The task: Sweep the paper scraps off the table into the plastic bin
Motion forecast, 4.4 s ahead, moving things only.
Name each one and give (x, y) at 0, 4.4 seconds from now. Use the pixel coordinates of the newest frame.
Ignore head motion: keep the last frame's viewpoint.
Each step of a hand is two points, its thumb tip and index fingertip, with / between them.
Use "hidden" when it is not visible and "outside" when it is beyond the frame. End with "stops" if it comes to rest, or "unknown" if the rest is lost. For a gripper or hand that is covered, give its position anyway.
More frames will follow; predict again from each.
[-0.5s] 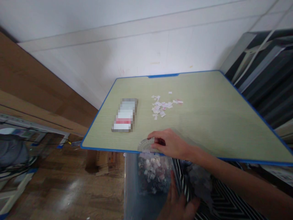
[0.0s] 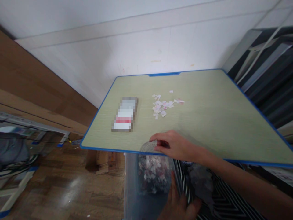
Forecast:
clear plastic protractor: (149, 147) (162, 89)
right hand: (156, 146)/(149, 143) (164, 89)/(159, 90)

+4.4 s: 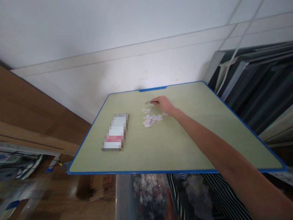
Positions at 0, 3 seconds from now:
clear plastic protractor: (152, 103) (191, 139)
white and pink paper scraps: (152, 119) (158, 130)
right hand: (153, 103)/(150, 104) (197, 137)/(190, 135)

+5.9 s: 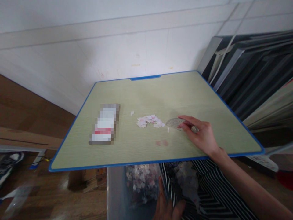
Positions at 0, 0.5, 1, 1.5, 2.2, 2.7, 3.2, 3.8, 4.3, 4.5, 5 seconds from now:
clear plastic protractor: (175, 123) (175, 123) (171, 123) (174, 129) (177, 126) (179, 121) (174, 125) (172, 131) (174, 133) (175, 138) (172, 138)
right hand: (181, 124)/(175, 119) (182, 124)/(175, 119) (177, 124)/(172, 119) (179, 128)/(172, 126) (185, 125)/(178, 122) (185, 122)/(179, 118) (180, 125)/(174, 121) (178, 133)/(172, 128) (181, 133)/(173, 130) (181, 136)/(174, 133) (178, 136)/(171, 134)

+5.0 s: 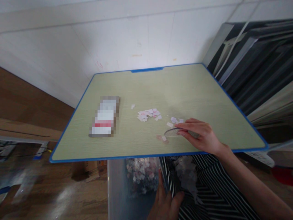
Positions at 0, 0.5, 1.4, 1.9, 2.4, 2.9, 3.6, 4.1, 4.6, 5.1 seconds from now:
clear plastic protractor: (174, 132) (177, 122) (173, 126) (173, 130) (172, 129) (177, 123) (174, 128) (173, 130) (174, 125) (175, 128)
right hand: (180, 130)/(173, 128) (182, 124)/(175, 121) (180, 127)/(172, 125) (180, 130)/(175, 129) (179, 130)/(173, 128) (183, 126)/(176, 124) (182, 130)/(179, 130) (179, 131)/(176, 131) (180, 128)/(176, 128) (183, 129)/(178, 130)

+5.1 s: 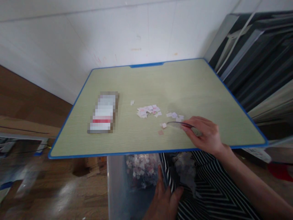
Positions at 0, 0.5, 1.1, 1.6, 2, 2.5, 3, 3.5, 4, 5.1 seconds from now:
clear plastic protractor: (175, 125) (172, 128) (174, 129) (176, 127) (174, 127) (173, 129) (178, 129) (180, 128) (182, 128) (183, 125)
right hand: (183, 125)/(178, 126) (179, 129)/(176, 129) (179, 130)/(178, 132) (184, 128)/(182, 131) (182, 128)/(180, 130) (179, 129)/(177, 131) (184, 129)/(183, 132) (188, 129)/(185, 132) (190, 127)/(187, 129) (191, 127)/(188, 127)

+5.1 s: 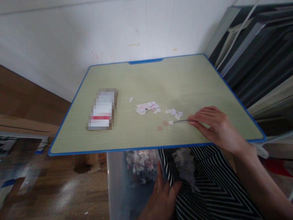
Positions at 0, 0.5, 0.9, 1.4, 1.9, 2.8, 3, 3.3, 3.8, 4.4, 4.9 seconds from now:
clear plastic protractor: (182, 122) (180, 120) (181, 120) (181, 125) (182, 119) (181, 115) (180, 117) (180, 119) (180, 120) (176, 112) (170, 120)
right hand: (190, 123)/(187, 123) (189, 125)/(186, 125) (189, 125)/(186, 124) (190, 124)/(186, 123) (189, 121)/(185, 119) (187, 120)/(182, 117) (185, 121)/(181, 120) (185, 123)/(179, 121) (187, 121)/(183, 119) (185, 112)/(180, 113) (177, 118)/(176, 120)

